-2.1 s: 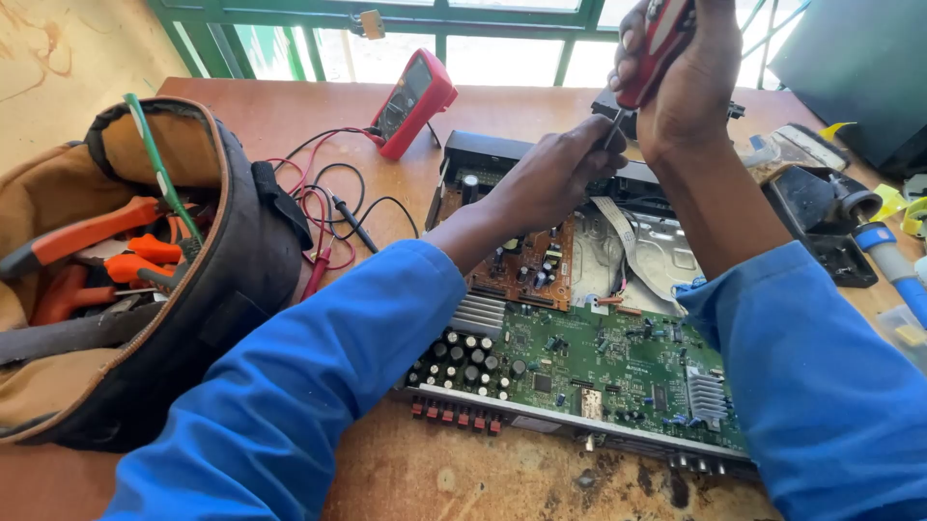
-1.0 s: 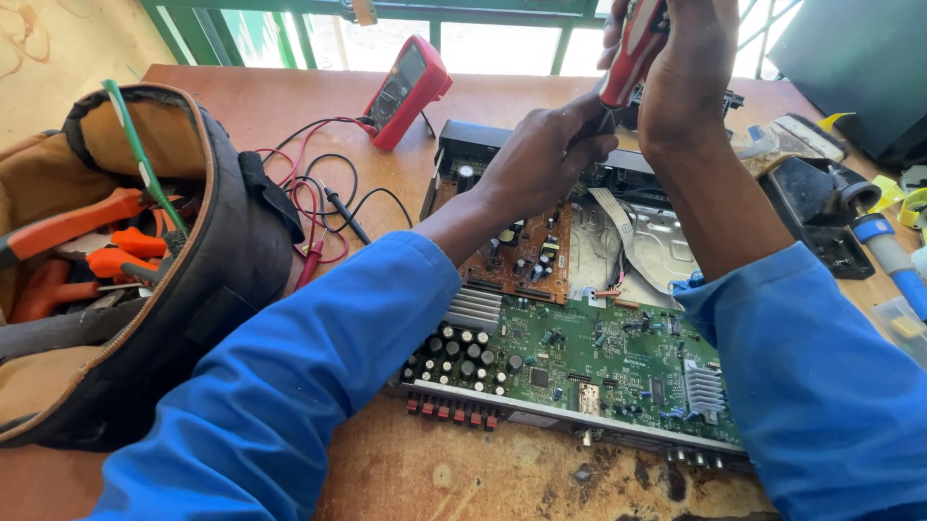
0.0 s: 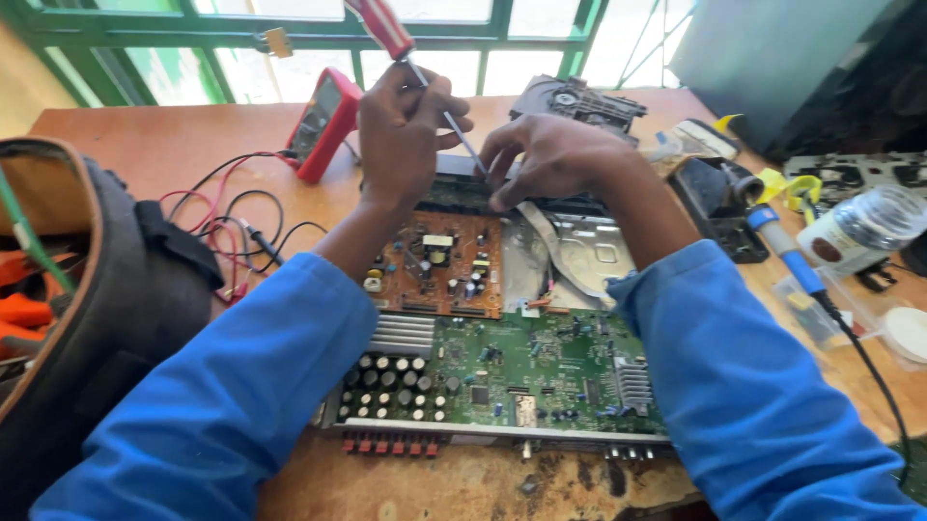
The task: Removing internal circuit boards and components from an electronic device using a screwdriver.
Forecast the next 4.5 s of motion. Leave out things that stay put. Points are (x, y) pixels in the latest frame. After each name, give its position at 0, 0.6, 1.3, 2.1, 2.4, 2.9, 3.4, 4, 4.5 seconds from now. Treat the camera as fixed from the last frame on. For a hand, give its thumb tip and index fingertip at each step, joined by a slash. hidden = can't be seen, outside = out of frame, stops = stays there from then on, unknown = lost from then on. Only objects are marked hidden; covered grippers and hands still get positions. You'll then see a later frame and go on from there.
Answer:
screwdriver with stars-and-stripes handle: (400, 51) (471, 80) (481, 80) (413, 86) (383, 108) (401, 182) (384, 213) (329, 244) (333, 244)
open DVD player chassis with green board: (507, 311) (507, 311) (507, 311) (576, 309) (584, 324) (508, 318) stops
left hand: (443, 78)/(445, 89) (495, 123)/(495, 130) (499, 128)/(498, 133) (432, 142)/(427, 145) (404, 159)/(402, 165) (415, 244)/(418, 253) (377, 296)/(379, 320) (363, 324)/(377, 325) (350, 314)/(393, 302)
right hand: (492, 208)/(480, 183) (604, 162)/(615, 164) (741, 216)/(727, 226) (654, 234)/(655, 189) (651, 227)/(658, 181) (369, 76)/(388, 87) (345, 169)/(363, 113) (277, 119)/(264, 169) (323, 112)/(293, 146)

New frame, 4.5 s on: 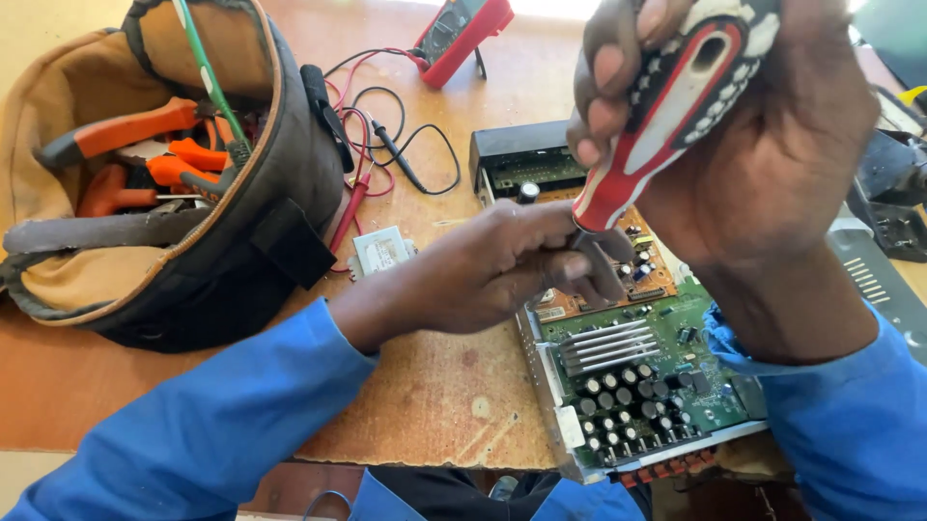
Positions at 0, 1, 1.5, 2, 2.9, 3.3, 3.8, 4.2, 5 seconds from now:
screwdriver with stars-and-stripes handle: (620, 181) (631, 173) (643, 153) (638, 142) (491, 110) (438, 124) (469, 162) (522, 151) (539, 160)
left hand: (590, 265)/(621, 258) (597, 261)/(615, 254) (585, 264)/(596, 270) (596, 286)/(577, 260) (569, 199)/(548, 205) (561, 198)/(541, 195) (593, 224)/(583, 219) (625, 208)/(622, 209) (639, 220)/(639, 221)
right hand: outside/(642, 44) (805, 13)/(633, 28) (590, 139)/(610, 58) (554, 156)/(577, 75) (607, 259)/(556, 218) (581, 269)/(572, 265) (881, 241)/(894, 238) (871, 246)/(886, 246) (900, 250)/(885, 239)

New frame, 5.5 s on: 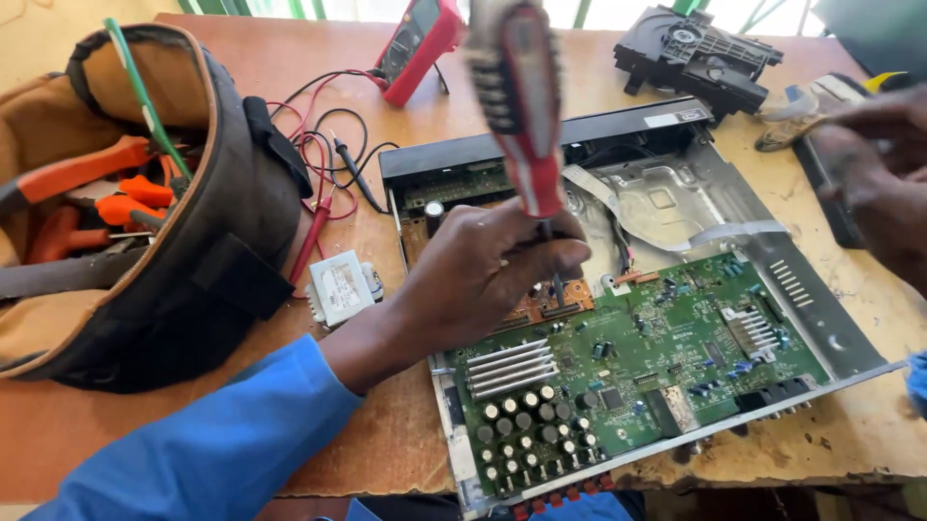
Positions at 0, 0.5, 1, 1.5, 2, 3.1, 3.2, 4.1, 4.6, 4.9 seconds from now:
screwdriver with stars-and-stripes handle: (539, 181) (385, 81) outside (324, 8) (352, 20) (407, 24) (464, 15) (673, 172) (675, 195) (675, 195)
left hand: (580, 255)/(574, 248) (502, 147)/(502, 170) (439, 90)/(449, 116) (437, 97)/(453, 121) (467, 115)/(474, 138) (498, 123)/(502, 153) (534, 129)/(530, 147) (547, 267)/(518, 238) (533, 265)/(513, 239) (486, 365)/(520, 238)
right hand: (820, 119)/(819, 116) (554, 139)/(568, 200) (546, 217)/(555, 231) (550, 211)/(562, 242) (555, 204)/(582, 250) (569, 172)/(577, 221) (592, 105)/(586, 169) (620, 206)/(626, 190) (551, 244)/(566, 237) (530, 242)/(559, 237)

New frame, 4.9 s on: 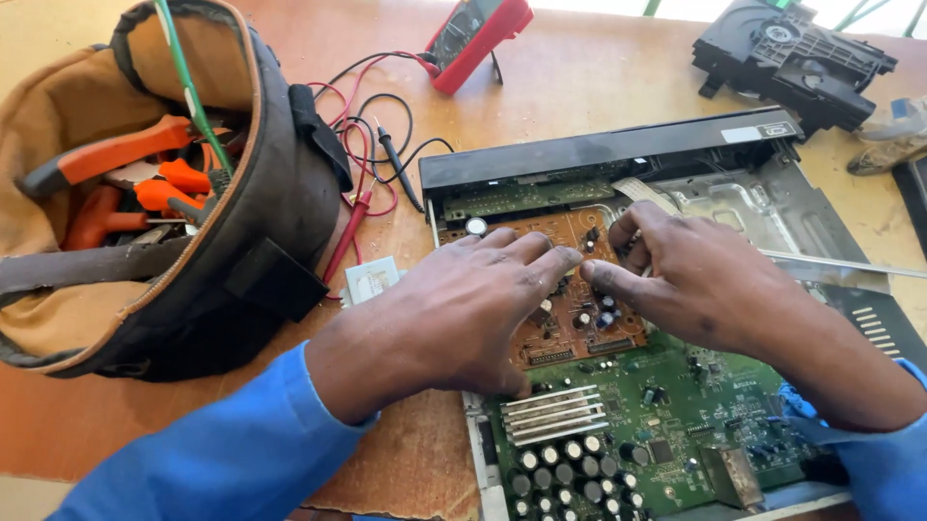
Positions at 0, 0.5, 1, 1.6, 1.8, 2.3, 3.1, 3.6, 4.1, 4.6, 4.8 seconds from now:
left hand: (523, 400)/(572, 267) (482, 389)/(578, 256) (480, 389)/(578, 256) (486, 383)/(574, 260) (488, 380)/(575, 257) (488, 383)/(576, 263) (474, 355)/(579, 262) (474, 381)/(585, 259) (473, 394)/(579, 256) (497, 385)/(581, 250) (477, 375)/(582, 248)
right hand: (582, 271)/(613, 263) (579, 283)/(621, 267) (585, 284)/(631, 257) (587, 285)/(619, 254) (587, 280)/(616, 263) (587, 283)/(615, 260) (587, 271)/(604, 249) (589, 276)/(620, 263) (585, 271)/(612, 260) (592, 274)/(619, 252) (594, 279)/(620, 249)

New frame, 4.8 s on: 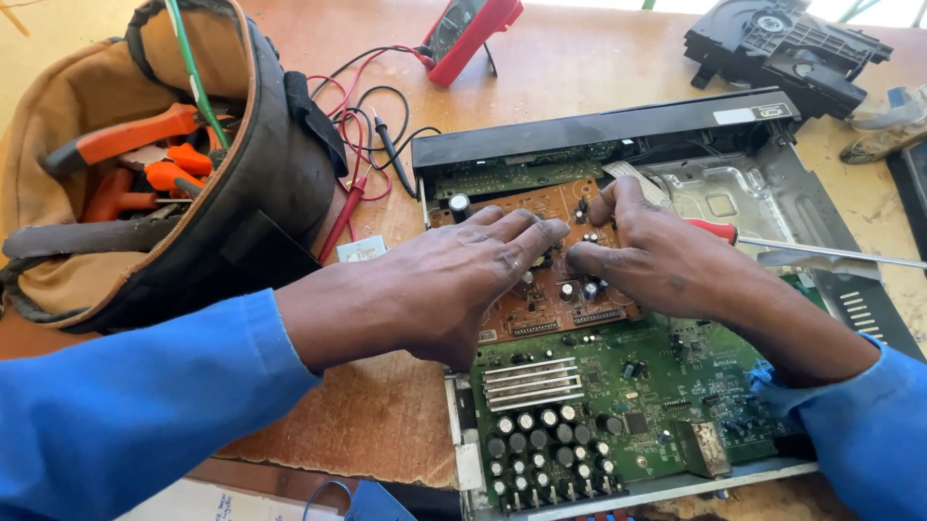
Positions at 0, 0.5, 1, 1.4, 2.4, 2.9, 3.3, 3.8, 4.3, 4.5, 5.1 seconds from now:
brown power supply circuit board: (539, 266) (523, 267) (504, 270) (491, 264) (509, 262) (523, 255) (527, 256) (530, 253) (535, 245) (538, 241) (593, 172)
left hand: (460, 349)/(561, 227) (513, 292)/(511, 252) (469, 265)/(525, 211) (422, 179)/(456, 140) (456, 215)/(471, 181) (474, 213)/(474, 183) (446, 211)/(477, 185) (475, 199)/(469, 181) (469, 202)/(476, 169) (465, 200)/(478, 152) (469, 164)/(478, 136)
right hand: (570, 255)/(598, 229) (535, 345)/(551, 309) (474, 342)/(491, 281) (450, 343)/(467, 254) (465, 324)/(441, 259) (544, 186)/(585, 196) (600, 240)/(613, 286) (579, 243)/(603, 263) (578, 226)/(588, 271) (585, 229)/(576, 256) (686, 170)/(654, 131)

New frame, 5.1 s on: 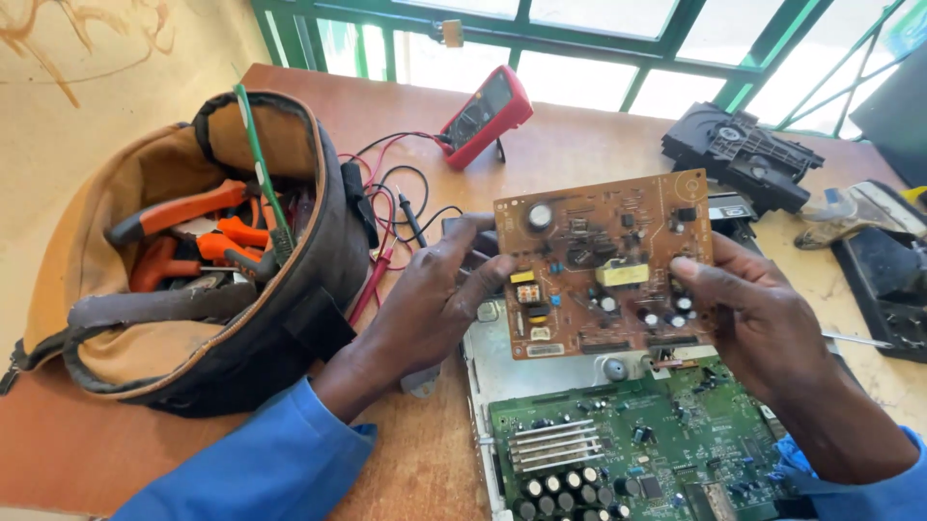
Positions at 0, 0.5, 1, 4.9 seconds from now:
brown power supply circuit board: (608, 266) (658, 142) (598, 167) (564, 201)
left hand: (511, 260)/(511, 232) (526, 311)/(523, 279) (520, 322)/(526, 289) (572, 457)/(554, 434)
right hand: (684, 267)/(653, 230) (730, 144)/(700, 142) (640, 143)/(663, 149) unknown

